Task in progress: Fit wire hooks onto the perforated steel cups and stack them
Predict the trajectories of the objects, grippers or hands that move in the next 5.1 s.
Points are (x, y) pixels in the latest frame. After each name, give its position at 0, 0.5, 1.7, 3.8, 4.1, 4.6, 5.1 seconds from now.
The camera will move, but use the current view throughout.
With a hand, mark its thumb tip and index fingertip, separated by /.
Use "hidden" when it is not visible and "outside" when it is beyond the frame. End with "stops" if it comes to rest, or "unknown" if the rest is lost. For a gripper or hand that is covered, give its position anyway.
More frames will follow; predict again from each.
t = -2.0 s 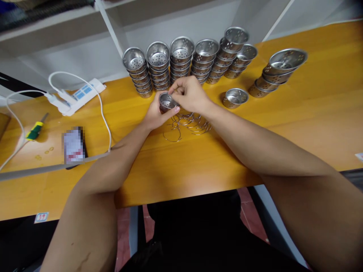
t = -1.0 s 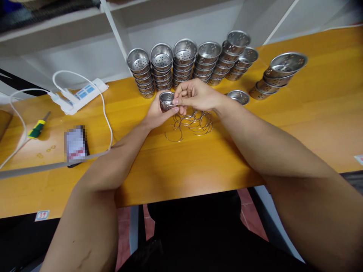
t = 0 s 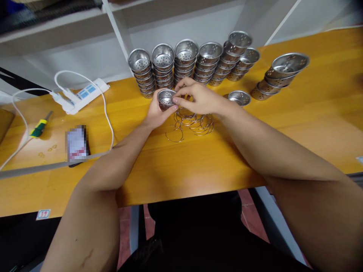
perforated steel cup: (166, 99) (170, 100) (251, 85) (251, 91) stops
perforated steel cup: (250, 57) (250, 57) (250, 57) outside (173, 94) (170, 98) (166, 96)
left hand: (177, 109)/(170, 87) (176, 113)/(169, 89) (178, 112)/(174, 96) (179, 112)/(174, 97) (183, 111)/(169, 82) (178, 110)/(168, 87) (175, 106)/(164, 88)
right hand: (169, 105)/(171, 103) (166, 113)/(163, 98) (238, 77)/(249, 77) (228, 27)/(236, 18) (173, 108)/(172, 100) (172, 110)/(168, 102) (191, 116)/(188, 116)

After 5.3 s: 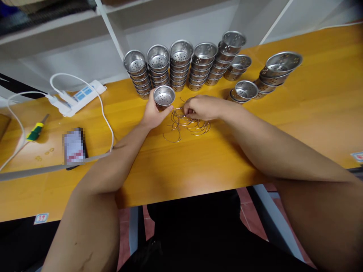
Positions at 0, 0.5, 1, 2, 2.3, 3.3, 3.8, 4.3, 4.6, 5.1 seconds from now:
perforated steel cup: (164, 97) (163, 97) (165, 100) (165, 99) (166, 100) (171, 105) (169, 105) (169, 106) (169, 105) (168, 103)
curved wire hook: hidden (188, 109) (190, 96) (188, 93) (184, 98) (179, 98) (174, 103) (174, 106) (173, 106) (173, 100)
right hand: (187, 116)/(185, 118) (189, 111)/(188, 113) (195, 100)/(194, 96) (179, 87)/(188, 89) (177, 87)/(185, 90) (171, 98)/(173, 97) (169, 102)/(173, 102) (173, 112)/(178, 105) (171, 113)/(177, 106) (171, 109)/(174, 97)

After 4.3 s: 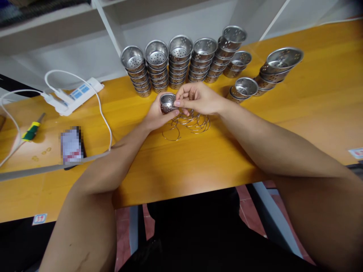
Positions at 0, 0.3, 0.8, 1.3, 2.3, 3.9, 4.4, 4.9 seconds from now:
perforated steel cup: (168, 104) (168, 103) (167, 100) (167, 101) hidden (310, 86) stops
perforated steel cup: (241, 60) (241, 60) (241, 60) (241, 60) (241, 60) (241, 60) (234, 72) (227, 85)
perforated steel cup: (232, 72) (232, 72) (232, 72) (232, 72) (232, 72) (232, 72) (227, 82) (221, 95)
left hand: (177, 115)/(172, 96) (177, 115)/(172, 96) (175, 112)/(169, 92) (175, 113)/(167, 89) (176, 113)/(172, 93) (177, 113)/(175, 98) (178, 114)/(177, 101) (177, 114)/(177, 102)
right hand: (172, 109)/(177, 103) (170, 111)/(176, 104) (170, 107)/(173, 94) (166, 113)/(163, 109) unknown

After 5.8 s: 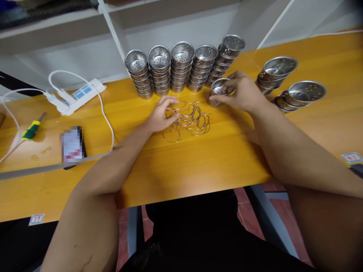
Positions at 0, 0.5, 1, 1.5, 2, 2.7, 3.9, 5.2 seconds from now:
perforated steel cup: (222, 88) (185, 108) (171, 101) (172, 100) (170, 104) (173, 104) (182, 111) (184, 110)
curved wire hook: hidden hidden hidden (191, 113) (193, 106) (192, 103) (188, 105) (185, 112)
left hand: (177, 115)/(178, 103) (187, 124)/(182, 95) (180, 111)/(167, 88) (179, 113)/(168, 90) (180, 114)/(170, 93) (180, 116)/(171, 91) (187, 128)/(181, 100) (188, 127)/(184, 102)
right hand: (212, 99)/(221, 95) (172, 119)/(179, 102) (195, 119)/(194, 123) (196, 117)/(191, 116) (193, 109)/(194, 107) (193, 102)/(190, 98) (186, 110)/(182, 105) (186, 117)/(190, 113)

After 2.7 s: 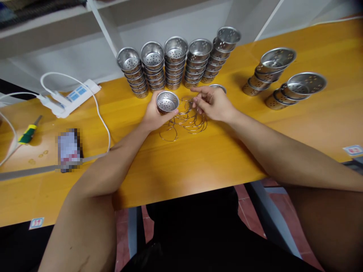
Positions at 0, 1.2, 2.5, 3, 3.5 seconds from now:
perforated steel cup: (167, 103) (176, 110) (177, 109) (177, 109) (175, 107)
curved wire hook: (188, 101) (184, 103) (180, 110) (181, 106) hidden
left hand: (176, 114)/(166, 90) (184, 127)/(177, 98) (184, 125)/(180, 101) (184, 124)/(178, 98) (181, 120)/(175, 95)
right hand: (188, 100)/(186, 96) (182, 108)/(178, 104) (180, 116)/(185, 111) (177, 117)/(180, 104) (182, 112)/(177, 105)

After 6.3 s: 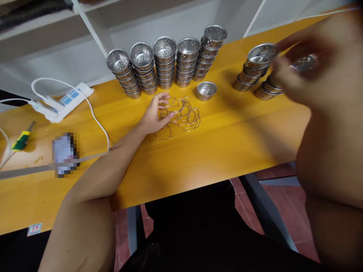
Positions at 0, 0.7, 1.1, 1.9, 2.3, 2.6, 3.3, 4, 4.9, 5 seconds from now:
perforated steel cup: (206, 91) (164, 99) (158, 98) (154, 94) (153, 95) (154, 97) (157, 100) (159, 101) stops
curved wire hook: hidden hidden hidden (177, 102) (175, 97) (173, 92) (169, 95) stops
left hand: (172, 116)/(167, 94) (172, 116)/(162, 88) (167, 109)/(156, 84) (161, 105)/(151, 86) (161, 105)/(149, 84) (163, 107)/(152, 87) (170, 113)/(158, 89) (171, 114)/(161, 92) (173, 116)/(164, 89) (173, 115)/(164, 89)
right hand: (242, 76)/(242, 66) (170, 111)/(163, 107) (179, 113)/(177, 109) (180, 107)/(180, 106) (173, 98)/(173, 96) (167, 94)/(171, 92) (160, 96)/(165, 95) (161, 98)/(163, 96) (164, 99)/(164, 96) (165, 99)/(164, 96)

